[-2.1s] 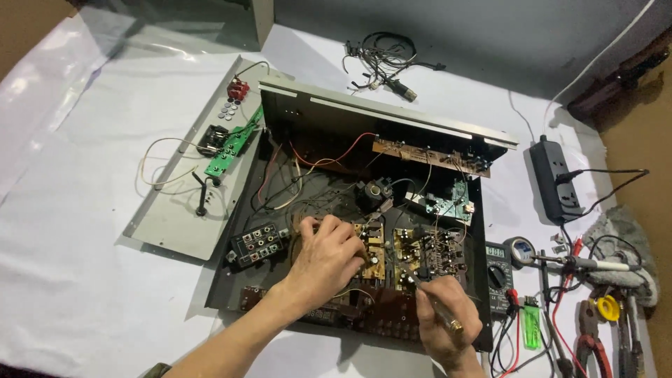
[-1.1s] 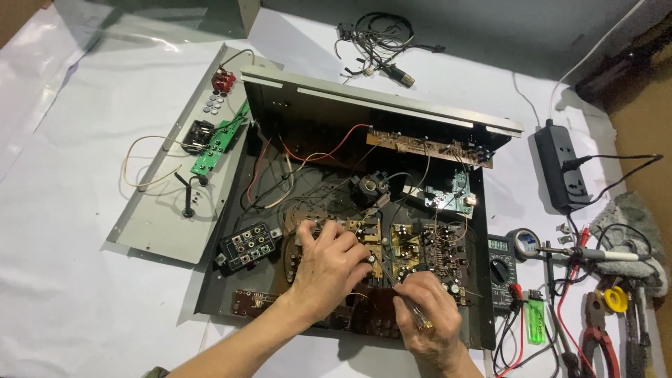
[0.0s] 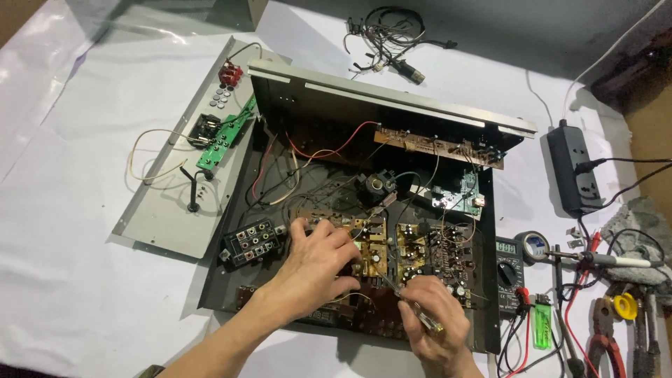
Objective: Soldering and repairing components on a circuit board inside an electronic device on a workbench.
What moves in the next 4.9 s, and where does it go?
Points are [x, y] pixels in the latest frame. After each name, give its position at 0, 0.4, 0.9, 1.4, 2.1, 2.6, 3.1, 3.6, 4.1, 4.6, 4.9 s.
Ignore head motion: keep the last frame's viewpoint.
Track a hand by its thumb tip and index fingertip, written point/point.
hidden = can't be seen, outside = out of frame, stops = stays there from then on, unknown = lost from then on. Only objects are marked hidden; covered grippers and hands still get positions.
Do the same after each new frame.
clear-handled tester screwdriver with brass cap: [418, 310] [416, 310] [418, 311] [453, 309] [443, 313] [441, 316] [437, 312] [433, 312] [431, 319] [429, 318] [426, 314]
left hand: [358, 287]/[352, 261] [350, 281]/[345, 257] [348, 281]/[348, 259] [345, 277]/[346, 267] [360, 303]/[354, 288] [358, 294]/[349, 290] [345, 278]/[345, 293] [364, 290]/[348, 296] [348, 287]/[340, 298] [348, 289]/[336, 300] [353, 296]/[345, 297]
right hand: [402, 305]/[402, 295] [398, 304]/[398, 292] [400, 303]/[401, 292] [443, 302]/[433, 297] [441, 307]/[427, 304] [435, 312]/[422, 309] [432, 307]/[421, 303] [429, 303]/[418, 303] [427, 313]/[415, 309] [423, 312]/[410, 310] [420, 304]/[407, 296]

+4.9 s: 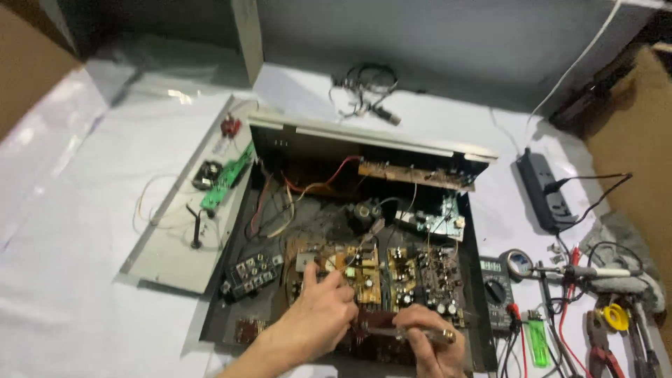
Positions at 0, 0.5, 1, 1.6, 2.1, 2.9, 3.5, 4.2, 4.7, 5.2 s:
clear-handled tester screwdriver with brass cap: [418, 334] [419, 332] [430, 331] [415, 348] [414, 346] [410, 348] stops
right hand: [411, 324]/[399, 318] [416, 325]/[401, 321] [422, 326]/[409, 328] [409, 340]/[398, 339] [410, 338]/[401, 338] [404, 341]/[400, 340] [407, 343]/[400, 340] [401, 343]/[398, 344] stops

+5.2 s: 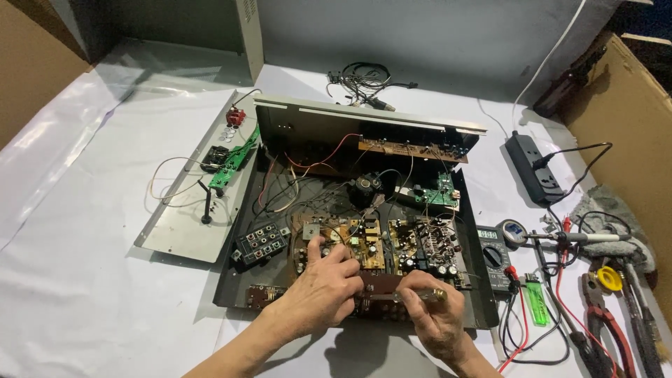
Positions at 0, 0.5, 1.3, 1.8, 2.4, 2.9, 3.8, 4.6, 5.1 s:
clear-handled tester screwdriver with brass cap: [412, 296] [411, 295] [411, 295] [411, 296] [407, 300] [405, 304] stops
right hand: [406, 289]/[403, 294] [405, 289]/[403, 294] [405, 290]/[403, 293] [405, 289]/[401, 295] [399, 295]/[400, 300] [396, 299]/[396, 304] [393, 299]/[393, 306] [391, 297]/[391, 302] [383, 301]/[385, 305]

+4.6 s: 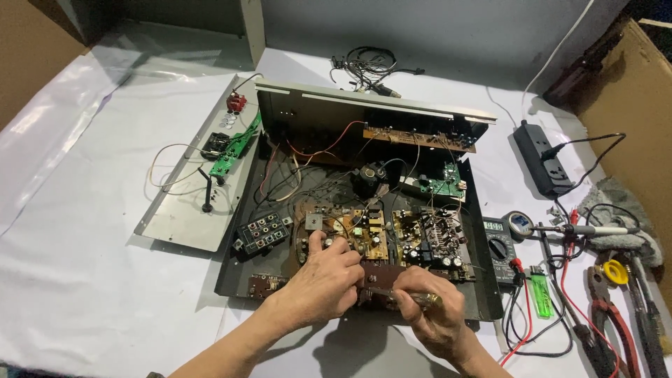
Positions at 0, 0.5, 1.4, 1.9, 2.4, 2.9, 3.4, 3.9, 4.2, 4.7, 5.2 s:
clear-handled tester screwdriver with brass cap: [407, 297] [406, 300] [394, 288] [399, 279] [389, 273] [386, 273] [399, 273] [398, 278] [393, 276] [396, 271] [396, 271]
left hand: [350, 285]/[348, 284] [352, 284]/[349, 285] [347, 287]/[343, 288] [355, 285]/[352, 284] [371, 283]/[364, 284] [356, 284]/[354, 282] [346, 286]/[352, 285] [349, 288]/[353, 287] [353, 278]/[354, 281] stops
right hand: [397, 290]/[397, 295] [388, 295]/[391, 299] [374, 289]/[381, 288] [378, 275]/[387, 279] [381, 284]/[375, 263] [377, 284]/[377, 261] [385, 280]/[397, 262] [377, 279]/[395, 273] [375, 282]/[391, 272] stops

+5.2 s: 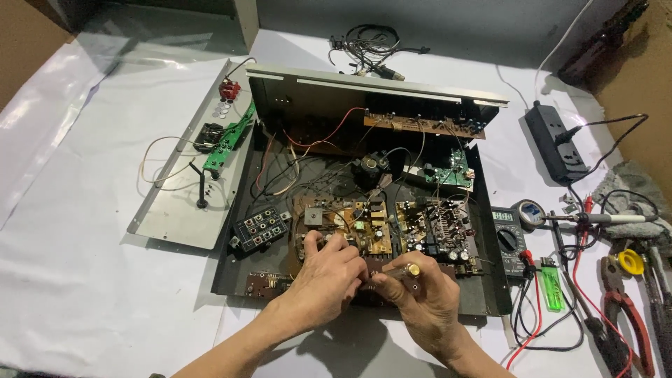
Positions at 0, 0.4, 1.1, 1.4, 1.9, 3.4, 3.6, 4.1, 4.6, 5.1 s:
clear-handled tester screwdriver with brass cap: [399, 272] [400, 273] [396, 281] [400, 275] [402, 276] [411, 279] [412, 279] [412, 279] [401, 298] [406, 291]
left hand: [353, 279]/[358, 277] [365, 288]/[360, 280] [345, 296]/[359, 281] [352, 300]/[358, 280] [360, 292]/[356, 281] [348, 279]/[361, 277] stops
right hand: [380, 281]/[392, 268] [381, 280]/[392, 268] [377, 290]/[383, 272] [378, 284]/[391, 272] [381, 284]/[394, 272] [393, 280]/[400, 270] [394, 280]/[399, 269] [393, 278]/[400, 271] [379, 298]/[386, 290] [384, 290]/[394, 281]

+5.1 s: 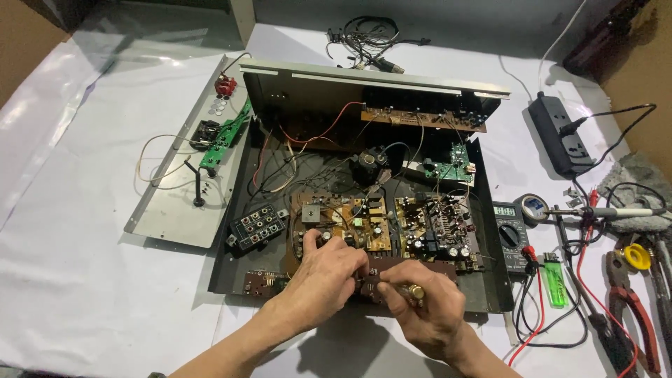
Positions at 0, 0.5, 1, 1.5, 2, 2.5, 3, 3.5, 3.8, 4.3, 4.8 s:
clear-handled tester screwdriver with brass cap: [403, 289] [404, 290] [405, 293] [393, 297] [366, 331] [413, 284] [406, 286] [402, 289] [401, 292] [391, 288] [395, 275]
right hand: [381, 289]/[391, 279] [382, 289]/[391, 279] [381, 292]/[391, 281] [375, 297]/[385, 288] [352, 327]/[355, 323] [394, 283]/[403, 273] [388, 287]/[394, 276] [382, 291]/[391, 277] [379, 294]/[389, 280] [369, 296]/[378, 277] [370, 280]/[385, 271]

